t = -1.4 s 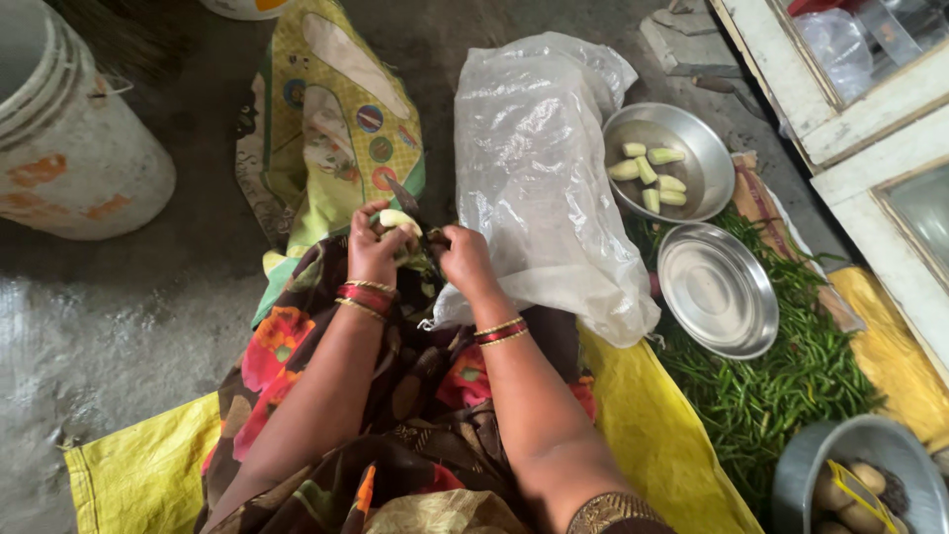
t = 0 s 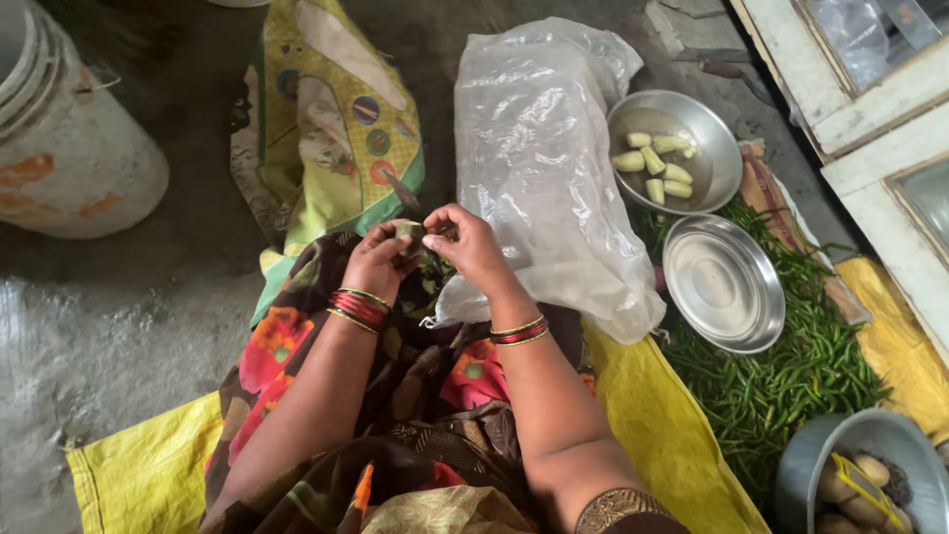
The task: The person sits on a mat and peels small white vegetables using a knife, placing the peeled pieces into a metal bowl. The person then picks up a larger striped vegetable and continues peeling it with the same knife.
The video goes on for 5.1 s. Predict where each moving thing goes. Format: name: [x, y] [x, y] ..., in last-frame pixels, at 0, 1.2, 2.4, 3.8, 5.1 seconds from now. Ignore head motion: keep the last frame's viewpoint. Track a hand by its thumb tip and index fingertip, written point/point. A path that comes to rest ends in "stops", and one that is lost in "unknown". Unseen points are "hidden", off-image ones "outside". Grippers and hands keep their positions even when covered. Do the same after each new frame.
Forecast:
left hand: [403, 241]/[405, 225] [416, 234]/[417, 233] [416, 224]/[413, 224] [412, 246]/[414, 225] [412, 235]/[415, 229]

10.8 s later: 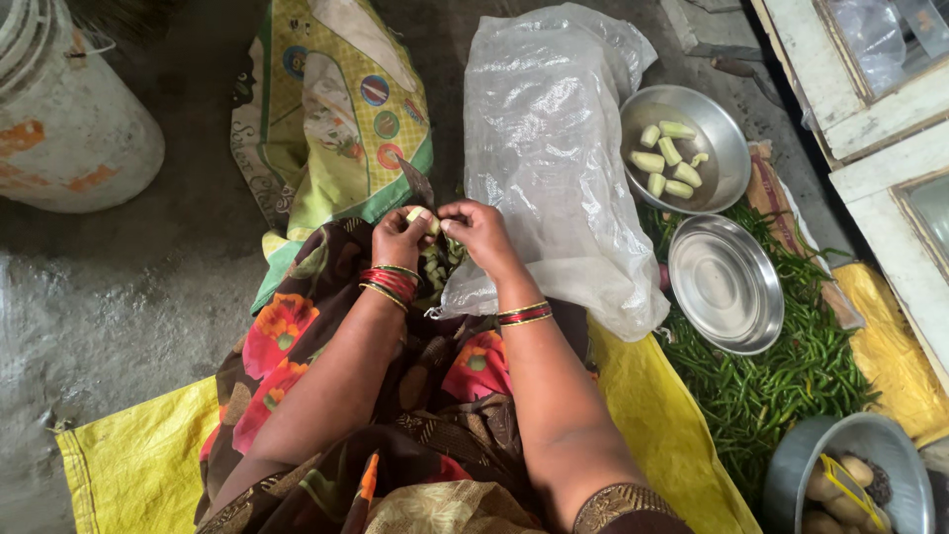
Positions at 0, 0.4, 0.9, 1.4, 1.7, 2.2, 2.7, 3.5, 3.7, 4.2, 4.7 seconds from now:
left hand: [425, 213]/[423, 212] [430, 213]/[420, 213] [409, 226]/[409, 208] [429, 228]/[430, 213] [428, 227]/[426, 216] [426, 221]/[424, 213] [422, 219]/[418, 215] [428, 225]/[430, 211] [427, 226]/[429, 215] [426, 222]/[427, 211] [421, 219]/[421, 209]
right hand: [443, 225]/[439, 213] [448, 223]/[441, 215] [449, 231]/[451, 229] [447, 224]/[439, 212] stops

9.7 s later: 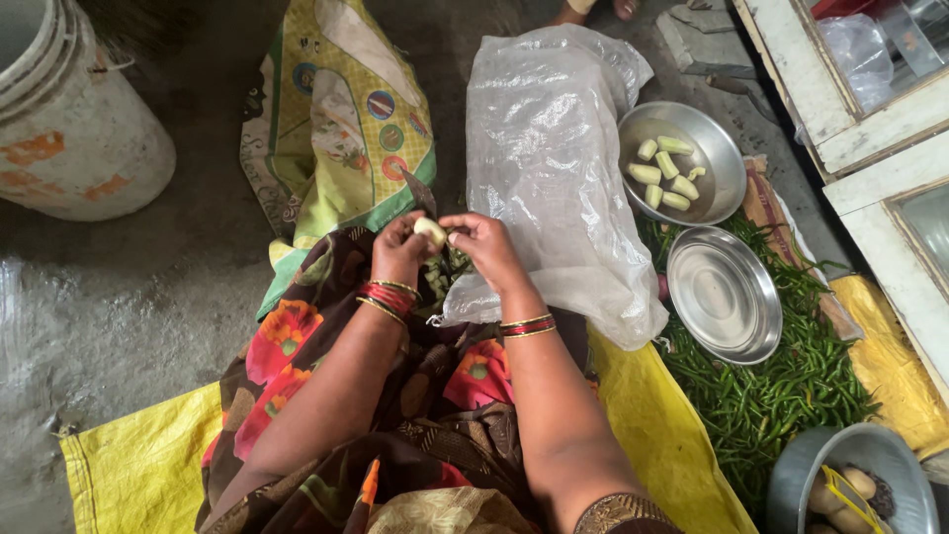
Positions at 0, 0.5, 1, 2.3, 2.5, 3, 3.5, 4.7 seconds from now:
small pale gourd piece: [430, 231] [417, 230] [418, 231] [432, 236] [431, 232] [429, 232] [427, 228] [492, 216]
left hand: [425, 231]/[422, 214] [408, 232]/[404, 215] [409, 233]/[419, 213] [433, 241]/[430, 223] [431, 235]/[426, 217] [427, 232]/[421, 218] [426, 227]/[413, 218] [450, 245]/[448, 206]
right hand: [450, 237]/[442, 222] [443, 233]/[444, 223] [443, 232]/[443, 222] [444, 228]/[441, 218] [452, 237]/[442, 223] [446, 238]/[442, 225] [446, 229]/[444, 220] [501, 219]/[494, 200]

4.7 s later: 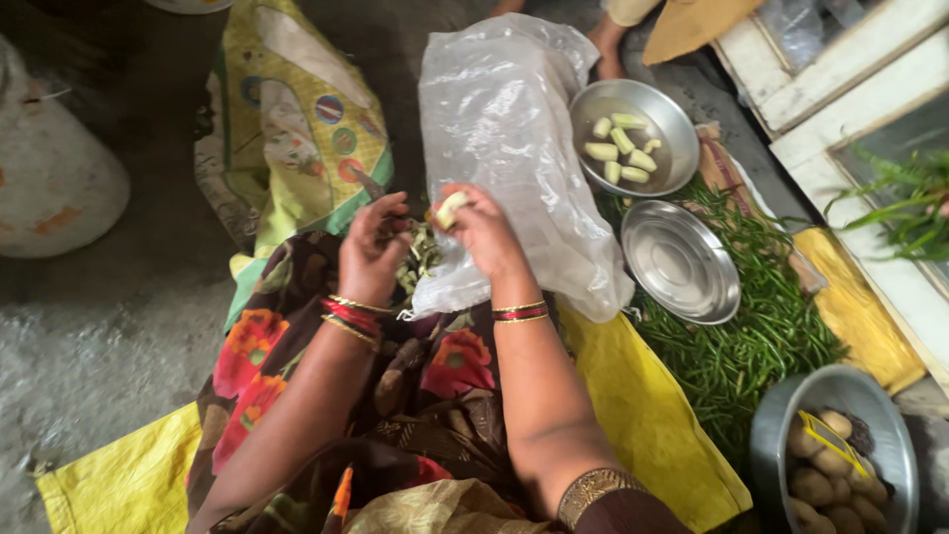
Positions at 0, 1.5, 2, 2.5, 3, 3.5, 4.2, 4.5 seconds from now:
small pale gourd piece: [451, 208] hidden hidden hidden [536, 130] stops
large yellow-green striped gourd: hidden outside outside outside [212, 333] [331, 275] [347, 259] [343, 253]
left hand: [406, 238]/[399, 199] outside/[187, 517] outside outside [196, 331]/[209, 305] [326, 273]/[339, 255] [349, 265]/[340, 237] [347, 260]/[337, 231]
right hand: [457, 208]/[449, 190] [527, 209]/[521, 195] [438, 193]/[431, 184] [417, 202]/[417, 188] [400, 206]/[395, 197] [390, 213]/[373, 203] [420, 213]/[399, 196] [403, 202]/[392, 194]

